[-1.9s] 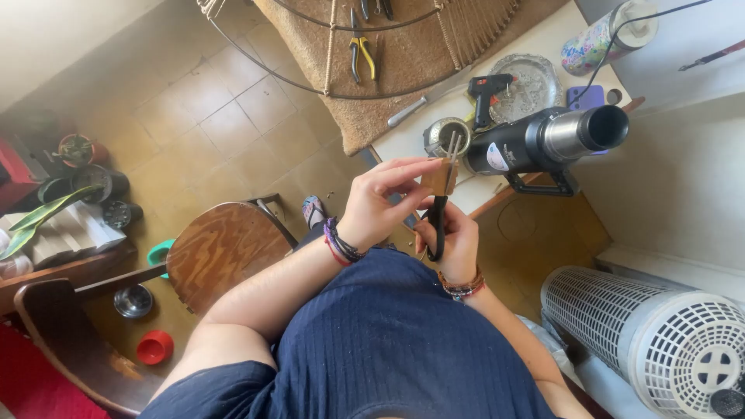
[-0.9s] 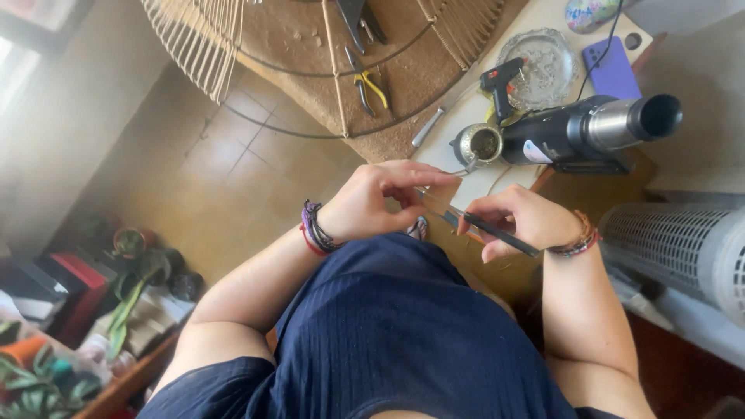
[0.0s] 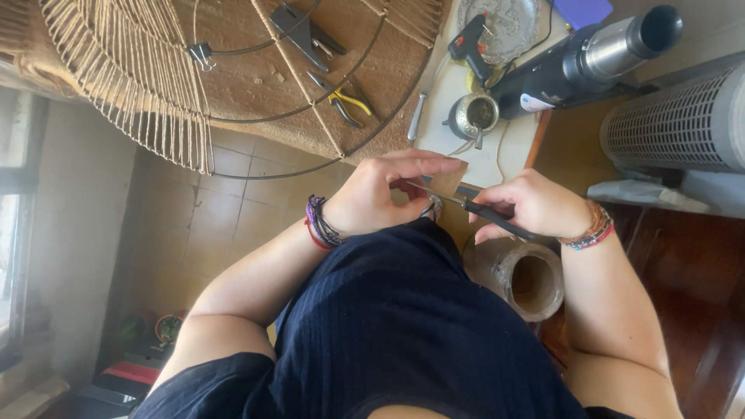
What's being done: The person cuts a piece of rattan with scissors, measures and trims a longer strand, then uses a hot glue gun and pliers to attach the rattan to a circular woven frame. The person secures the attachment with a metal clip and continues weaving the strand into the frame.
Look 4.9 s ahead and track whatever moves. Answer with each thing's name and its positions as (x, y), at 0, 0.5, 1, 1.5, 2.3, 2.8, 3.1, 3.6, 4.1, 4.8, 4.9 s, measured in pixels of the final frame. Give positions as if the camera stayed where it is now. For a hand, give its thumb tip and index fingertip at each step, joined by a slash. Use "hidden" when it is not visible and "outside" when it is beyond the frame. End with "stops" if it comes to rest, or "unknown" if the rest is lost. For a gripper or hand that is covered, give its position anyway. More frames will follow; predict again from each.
black-handled scissors: (468, 206) (501, 206) (484, 193) (485, 186) (519, 143) (453, 186) (443, 192) (507, 191) (484, 197) stops
small brown rattan piece: (447, 182) (444, 180) (447, 180) (445, 173) (444, 165) (450, 161) (454, 159) (459, 155) (448, 180) stops
small brown rattan offcut: hidden hidden hidden hidden (449, 138) (432, 159) (432, 152) (433, 138) stops
left hand: (432, 200)/(459, 162) (431, 189)/(450, 167) (428, 183)/(454, 166) (428, 178)/(452, 160) (433, 165)/(450, 134) (430, 157)/(438, 141) (432, 143)/(438, 133) (451, 157)/(448, 95) (442, 175)/(430, 84) (444, 177)/(437, 90) (445, 178)/(440, 92)
right hand: (475, 239)/(473, 219) (514, 253)/(498, 225) (496, 237)/(484, 207) (493, 227)/(485, 199) (474, 181)/(486, 148) (446, 196)/(453, 171) (437, 208)/(442, 180) (491, 223)/(487, 199) (477, 240)/(475, 212) (473, 234)/(478, 212) (474, 230)/(479, 211)

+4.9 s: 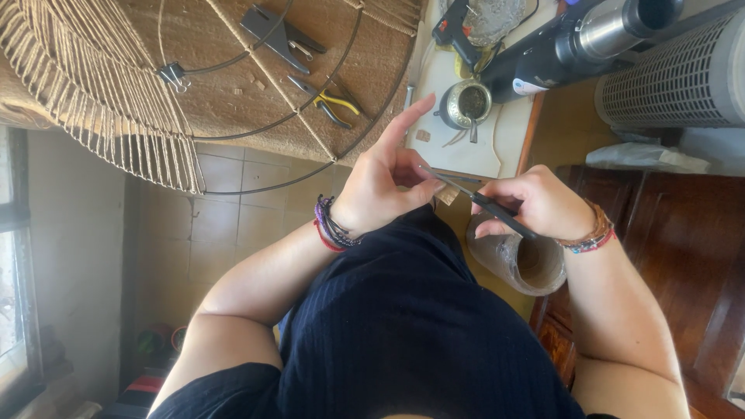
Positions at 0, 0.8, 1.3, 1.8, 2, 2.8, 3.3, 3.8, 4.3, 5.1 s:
black-handled scissors: (480, 200) (507, 155) (498, 159) (476, 207) (476, 206) (471, 202) (507, 160) (490, 160) (481, 166) (464, 199)
small brown rattan piece: (446, 193) (455, 187) (455, 192) (455, 202) (456, 204) (450, 202) (455, 197) (452, 194) (443, 171) hidden
left hand: (441, 187)/(426, 99) (440, 180)/(437, 102) (435, 165)/(447, 160) (446, 186)/(445, 187) (449, 189)/(447, 191) (441, 186)/(440, 188) (447, 183)/(447, 187) (448, 183)/(444, 188) (440, 166)/(440, 158) (437, 190)/(439, 103)
right hand: (475, 233)/(479, 213) (468, 197)/(470, 162) (461, 192)/(467, 163) (467, 246)/(466, 218) (465, 247)/(467, 218) (459, 233)/(465, 210) (465, 196)/(471, 163) (460, 194)/(462, 163) (453, 205)/(454, 186) (458, 239)/(463, 215)

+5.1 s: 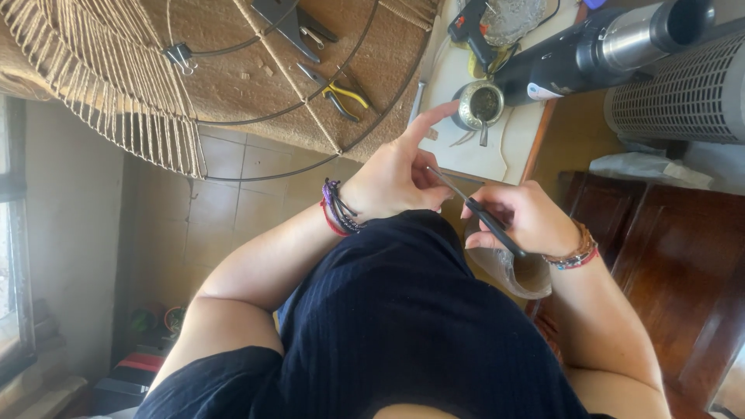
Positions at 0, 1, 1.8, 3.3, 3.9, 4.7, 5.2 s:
black-handled scissors: (473, 205) (481, 195) (479, 151) (470, 157) stops
long rattan strand: hidden hidden hidden (550, 251) (633, 300) (522, 258) (417, 225)
left hand: (447, 194)/(455, 105) (436, 161)/(440, 122) (428, 148)/(425, 139) (577, 259)/(575, 258) (580, 273)/(564, 275) (420, 237)/(404, 237) (327, 203)/(314, 204)
right hand: (464, 245)/(469, 220) (467, 225)/(469, 212) (470, 166)/(483, 159) (557, 246)/(558, 245) (694, 328)/(692, 325) (650, 301)/(648, 298) (528, 259)/(527, 254)

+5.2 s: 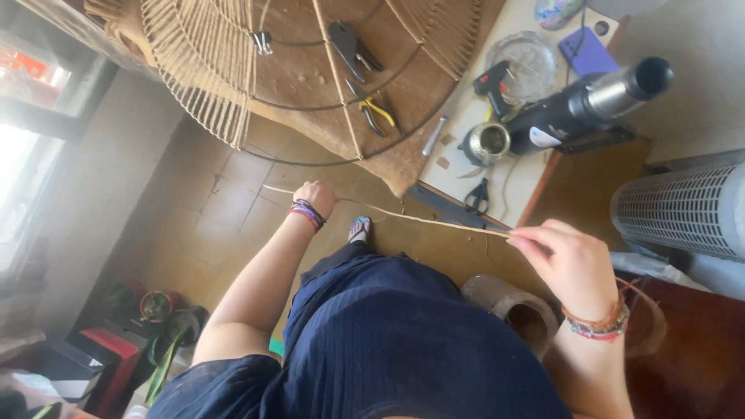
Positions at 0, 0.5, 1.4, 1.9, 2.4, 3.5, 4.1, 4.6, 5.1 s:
long rattan strand: (419, 219) (380, 193) (283, 194) (255, 203) (253, 213) (271, 186) (281, 197) (279, 201) (292, 194)
left hand: (342, 196)/(329, 196) (297, 182)/(295, 187) (274, 192)/(275, 188) (247, 205)/(266, 204) (250, 212)/(265, 221) (242, 178)/(240, 187) (239, 191)/(232, 190) (229, 195)/(221, 193) (244, 184)/(249, 186)
right hand: (514, 241)/(515, 238) (473, 202)/(473, 206) (281, 197)/(291, 198) (253, 206)/(259, 206) (254, 217)/(258, 215) (286, 207)/(293, 208) (311, 214)/(320, 217) (311, 212)/(322, 216) (320, 220)/(326, 224)

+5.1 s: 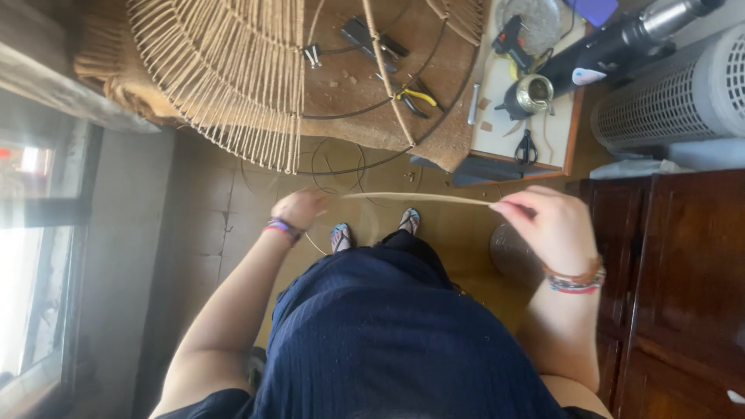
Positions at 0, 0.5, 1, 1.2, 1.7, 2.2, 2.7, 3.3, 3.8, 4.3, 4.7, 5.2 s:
black-handled scissors: (526, 143) (526, 143) (526, 143) (526, 143) (532, 140) (594, 156) (679, 174) (684, 190) (692, 193) (683, 189) (628, 170) (542, 143)
long rattan strand: (407, 196) (477, 201) (560, 187) (566, 176) (590, 169) (614, 165) (643, 147) (719, 165) (723, 167) (708, 168) (678, 147) (646, 126)
left hand: (325, 205)/(326, 206) (442, 198)/(447, 195) (557, 196)/(559, 184) (556, 172)/(552, 183) (571, 165)/(572, 178) (590, 168)/(592, 170) (622, 151)/(625, 150) (716, 167)/(712, 172) (718, 168)/(716, 173) (699, 167)/(697, 171) (666, 152)/(675, 152) (648, 129)/(648, 131)
right hand: (497, 204)/(500, 206) (517, 205)/(520, 206) (573, 184)/(571, 186) (551, 159)/(551, 153) (526, 156)/(538, 140) (595, 168)/(596, 156) (696, 201)/(644, 185) (671, 209)/(671, 193) (684, 210)/(674, 192) (673, 202)/(672, 191) (627, 184)/(620, 180) (550, 148)/(556, 143)

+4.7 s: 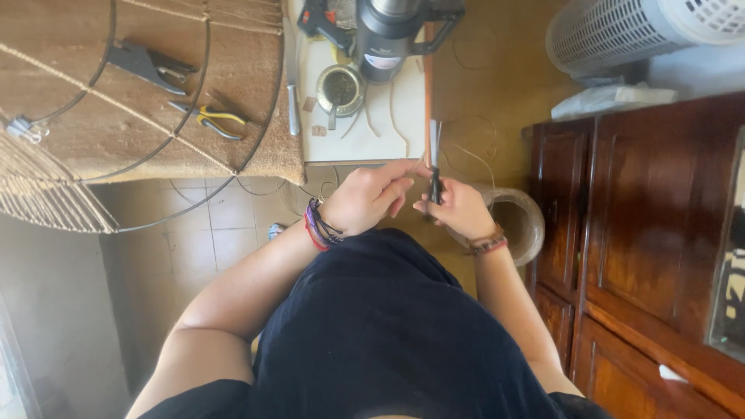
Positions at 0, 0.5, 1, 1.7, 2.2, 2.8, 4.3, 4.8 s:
black-handled scissors: (434, 177) (384, 134) (380, 136) (374, 139) stops
long rattan strand: (424, 170) (341, 167) (234, 196) (74, 198) (90, 196) outside outside outside
yellow and black pliers: (211, 118) (211, 118) (211, 118) (211, 118) (211, 118) (210, 115) (64, 172) (61, 164)
left hand: (406, 180)/(425, 175) (336, 175)/(354, 169) (219, 206)/(239, 203) (73, 208)/(95, 211) (47, 213)/(76, 220) outside/(15, 155) outside outside
right hand: (416, 203)/(428, 190) (392, 140)/(398, 134) (243, 188)/(243, 182) (107, 148)/(104, 150) (129, 170)/(129, 177) (227, 139)/(212, 106) (83, 171)/(60, 161) (83, 168)/(60, 160)

